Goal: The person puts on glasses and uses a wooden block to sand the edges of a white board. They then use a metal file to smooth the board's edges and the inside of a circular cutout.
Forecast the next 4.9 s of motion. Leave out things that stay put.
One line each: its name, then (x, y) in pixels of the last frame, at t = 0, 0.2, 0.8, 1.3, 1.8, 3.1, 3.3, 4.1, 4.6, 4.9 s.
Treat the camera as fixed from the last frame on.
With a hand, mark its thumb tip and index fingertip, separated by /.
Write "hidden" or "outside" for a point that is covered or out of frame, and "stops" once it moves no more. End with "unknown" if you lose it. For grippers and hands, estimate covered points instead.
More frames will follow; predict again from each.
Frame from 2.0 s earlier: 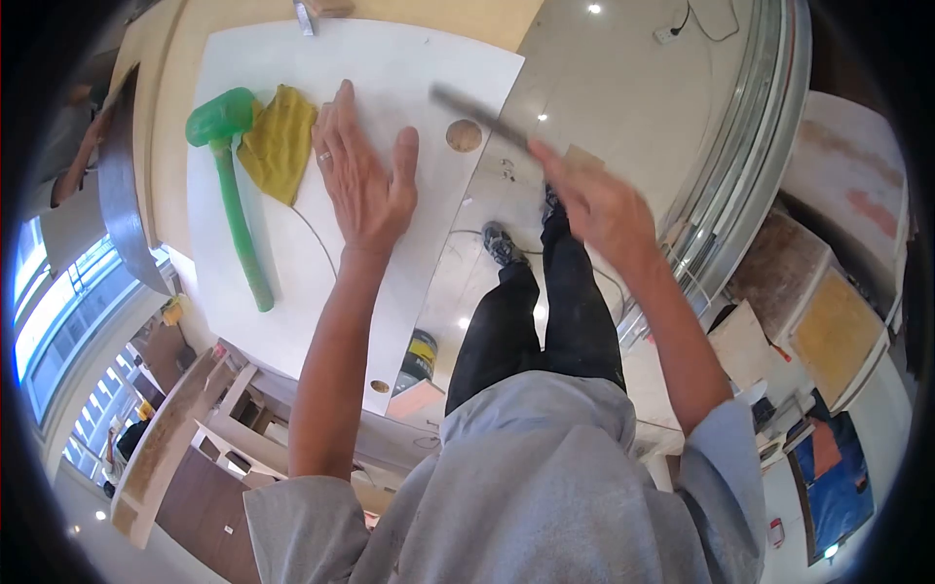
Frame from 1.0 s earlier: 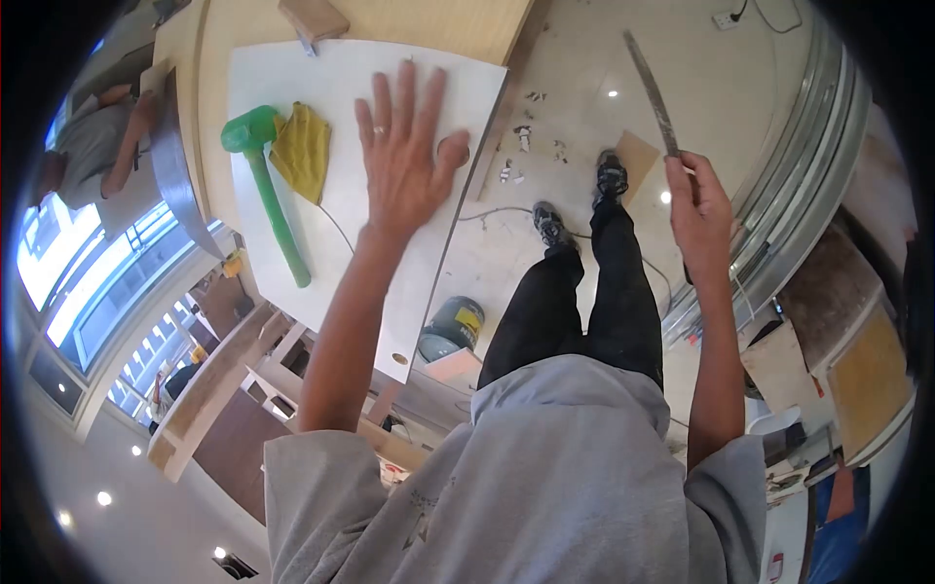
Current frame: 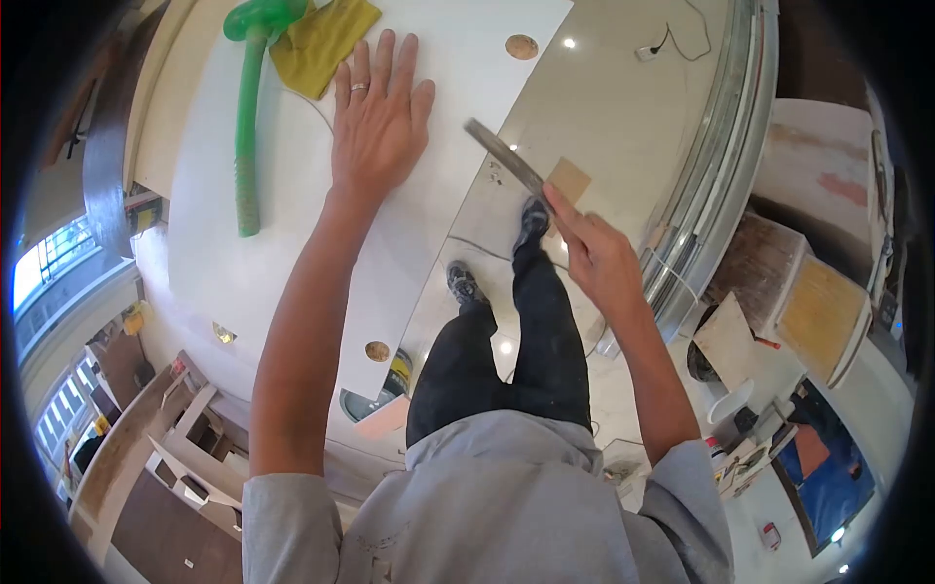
flat metal file: (522, 171) (501, 110) (491, 106) (505, 91) (502, 103) (499, 119) (511, 176) (512, 78) (520, 87) (512, 74)
right hand: (560, 227)/(546, 185) (536, 164)/(521, 119) (529, 156)/(513, 115) (539, 139)/(525, 96) (537, 153)/(521, 107) (539, 177)/(519, 128) (544, 223)/(530, 179) (549, 125)/(530, 89) (562, 136)/(541, 99) (548, 120)/(530, 84)

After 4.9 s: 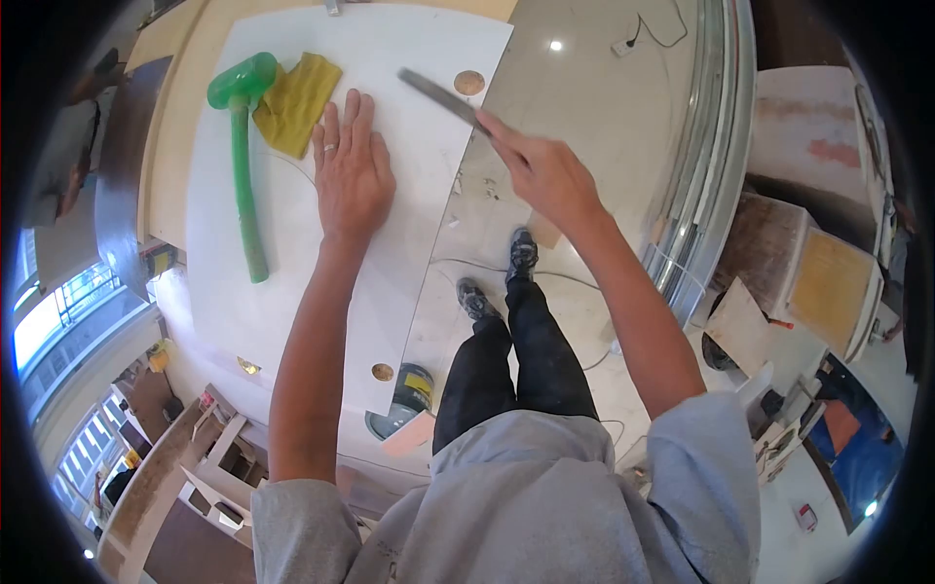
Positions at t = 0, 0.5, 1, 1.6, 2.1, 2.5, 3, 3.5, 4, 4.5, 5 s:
flat metal file: (463, 111) (471, 77) (498, 58) (499, 118) (484, 64) (501, 258) (638, 246) (665, 239) (466, 304) (421, 281) (447, 310)
left hand: (375, 134)/(369, 95) (371, 134)/(366, 95) (369, 133)/(366, 93) (371, 137)/(368, 96) (374, 135)/(369, 96) (379, 135)/(367, 94) (565, 211)/(598, 162) (570, 303)/(599, 254) (342, 232)/(331, 188) (338, 228)/(320, 184) (336, 227)/(318, 183)
right hand: (502, 148)/(481, 117) (510, 115)/(492, 85) (535, 103)/(515, 68) (540, 164)/(520, 123) (522, 105)/(502, 69) (548, 296)/(529, 260) (644, 284)/(650, 254) (656, 259)/(649, 244) (494, 346)/(493, 317) (456, 323)/(437, 294) (471, 352)/(462, 323)

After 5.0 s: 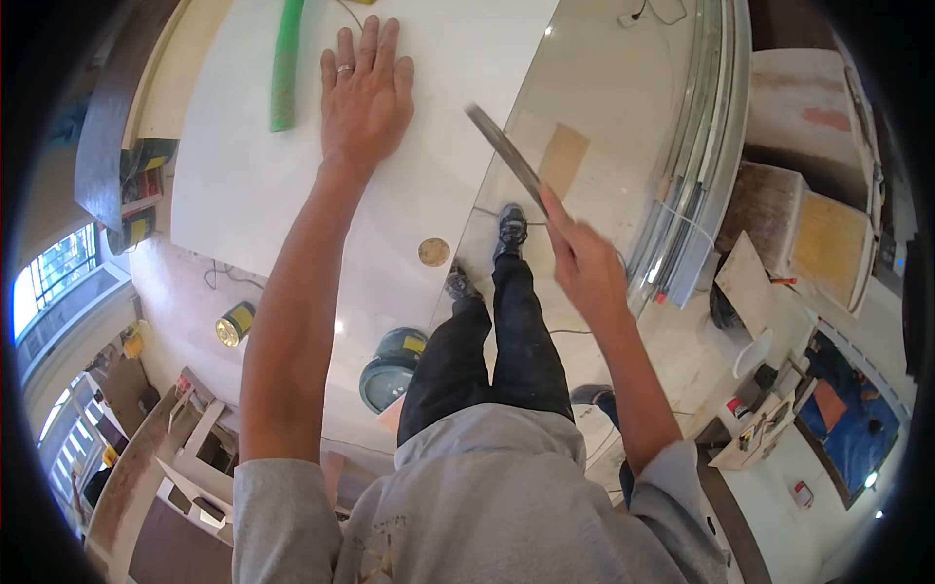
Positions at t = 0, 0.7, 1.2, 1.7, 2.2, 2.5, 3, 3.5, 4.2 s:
flat metal file: (523, 171) (484, 120) (500, 90) (498, 100) (509, 77) (513, 120) (523, 96) (519, 82) (526, 64)
right hand: (547, 228)/(544, 182) (521, 178)/(507, 128) (531, 142)/(518, 100) (527, 151)/(516, 105) (541, 131)/(528, 90) (545, 174)/(533, 130) (560, 150)/(545, 107) (556, 139)/(540, 95) (566, 113)/(546, 71)

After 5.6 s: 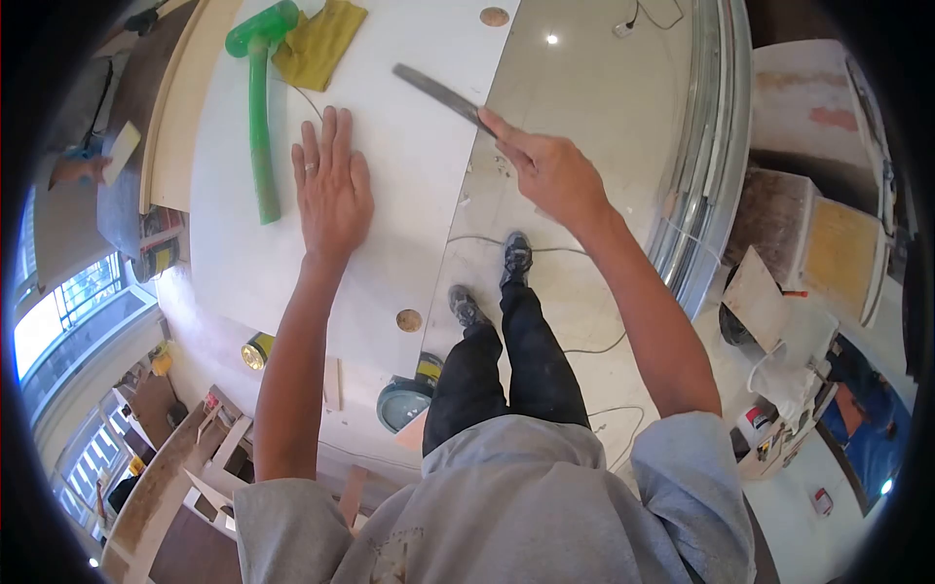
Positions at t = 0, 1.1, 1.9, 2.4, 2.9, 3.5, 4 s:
flat metal file: (463, 108) (496, 155) (463, 85) (466, 61) (481, 45) (554, 47) (630, 275)
left hand: (354, 153)/(345, 110) (354, 154)/(346, 110) (352, 160)/(344, 114) (352, 156)/(345, 110) (355, 155)/(347, 110) (350, 159)/(347, 118) (605, 124)/(609, 84)
right hand: (509, 152)/(484, 113) (547, 202)/(521, 162) (510, 131)/(488, 94) (515, 105)/(485, 65) (524, 80)/(502, 50) (577, 92)/(573, 57) (636, 304)/(641, 281)

